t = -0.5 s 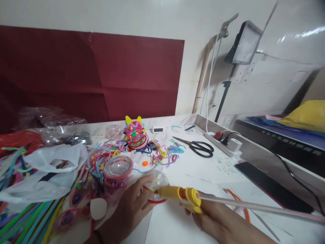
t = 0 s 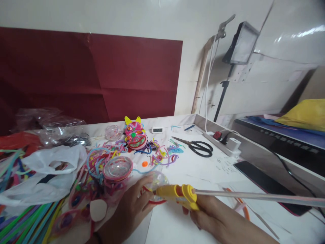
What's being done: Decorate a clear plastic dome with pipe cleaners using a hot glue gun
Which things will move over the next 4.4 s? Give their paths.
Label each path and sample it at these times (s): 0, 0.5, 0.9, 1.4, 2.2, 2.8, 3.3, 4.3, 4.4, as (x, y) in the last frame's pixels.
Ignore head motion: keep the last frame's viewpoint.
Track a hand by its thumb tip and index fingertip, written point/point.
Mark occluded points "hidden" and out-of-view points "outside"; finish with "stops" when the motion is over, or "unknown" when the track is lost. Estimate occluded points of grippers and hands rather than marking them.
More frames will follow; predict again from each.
yellow hot glue gun: (182, 195) (182, 195) (180, 194) (184, 195) (186, 195) (182, 194) (187, 196) (193, 202) (193, 202)
left hand: (152, 199)/(156, 195) (151, 199)/(154, 193) (150, 199)/(156, 194) (150, 201)/(155, 193) (149, 199)/(156, 183) (150, 200)/(156, 194) (149, 200)/(155, 194) (150, 200)/(158, 186) (151, 201)/(158, 186)
right hand: (192, 211)/(187, 218) (193, 211)/(187, 218) (192, 211)/(184, 217) (195, 212)/(189, 219) (196, 212)/(187, 214) (193, 211)/(187, 219) (197, 214)/(190, 218) (208, 208)/(195, 196) (207, 208)/(196, 198)

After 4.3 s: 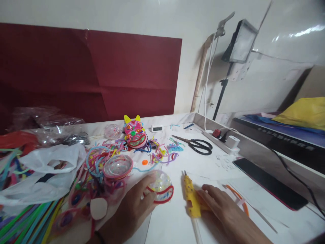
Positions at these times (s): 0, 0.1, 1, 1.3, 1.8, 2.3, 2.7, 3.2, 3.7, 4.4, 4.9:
clear plastic dome with red pipe cleaner trim: (161, 187) (161, 187) (159, 185) (159, 185) (160, 186) (161, 187) (163, 188) (162, 182) (162, 180) (161, 181) (159, 181)
yellow hot glue gun: (193, 199) (193, 199) (211, 209) stops
right hand: (208, 204)/(195, 193) (207, 204)/(196, 196) (163, 192)/(163, 198) (164, 192)/(164, 200) (167, 191)/(164, 193) (166, 191)/(165, 181) (166, 190)/(166, 177) (163, 184)/(166, 171) (162, 182)/(166, 170) (168, 190)/(160, 184) (170, 191)/(161, 184)

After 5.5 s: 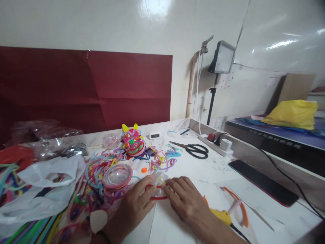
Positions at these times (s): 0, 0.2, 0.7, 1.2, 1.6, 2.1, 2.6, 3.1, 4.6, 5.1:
yellow hot glue gun: (214, 212) (214, 212) (214, 212) (214, 212) (214, 212) (195, 200) (193, 201) (192, 200) (200, 205) (200, 205)
right hand: (170, 194)/(162, 188) (171, 194)/(162, 188) (170, 192)/(161, 186) (172, 191)/(164, 185) (171, 189)/(162, 183) (196, 199)/(182, 186) (205, 211)/(190, 198) (200, 217)/(182, 192) unknown

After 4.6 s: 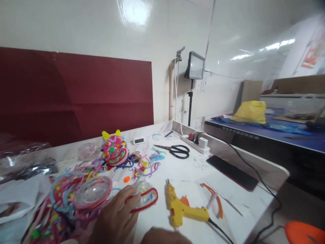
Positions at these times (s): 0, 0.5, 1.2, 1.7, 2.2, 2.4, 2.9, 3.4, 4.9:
clear plastic dome with red pipe cleaner trim: (145, 197) (145, 198) (144, 198) (146, 200) (142, 203) (142, 204) (143, 203) (142, 204) (147, 213)
yellow hot glue gun: (182, 207) (182, 207) (175, 205) (174, 197) (185, 192) stops
left hand: (130, 207)/(141, 196) (132, 209)/(140, 199) (130, 211)/(144, 201) (133, 213)/(141, 205) (130, 217)/(140, 206) (129, 216)/(141, 208) (129, 216)/(139, 205) (133, 214)/(135, 193) (135, 214)/(143, 195)

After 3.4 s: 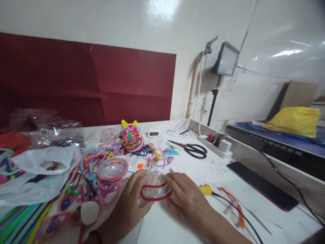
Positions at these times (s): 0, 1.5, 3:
clear plastic dome with red pipe cleaner trim: (155, 187) (159, 196) (158, 200)
yellow hot glue gun: (200, 188) (200, 188) (187, 191)
left hand: (145, 194)/(149, 176) (148, 195)/(156, 180) (144, 196)/(147, 199)
right hand: (172, 195)/(162, 178) (171, 194)/(163, 184) (209, 195)/(195, 187)

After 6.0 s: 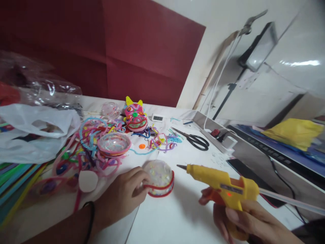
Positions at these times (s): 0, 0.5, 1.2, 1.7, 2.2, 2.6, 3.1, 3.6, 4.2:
yellow hot glue gun: (226, 188) (259, 203) (283, 223) (280, 226) (261, 220) (225, 208) (212, 196) (208, 194) (203, 192)
left hand: (142, 185)/(148, 187) (158, 195)/(166, 164) (148, 184)/(166, 161) (162, 184)/(166, 159) (157, 192)/(164, 161) (164, 189)/(161, 159) (160, 185)/(160, 188) stops
right hand: (225, 203)/(203, 202) (259, 213)/(232, 216) outside outside (280, 242)/outside (235, 230)/(213, 234) (218, 212)/(196, 209) (214, 211)/(194, 208) (210, 208)/(192, 208)

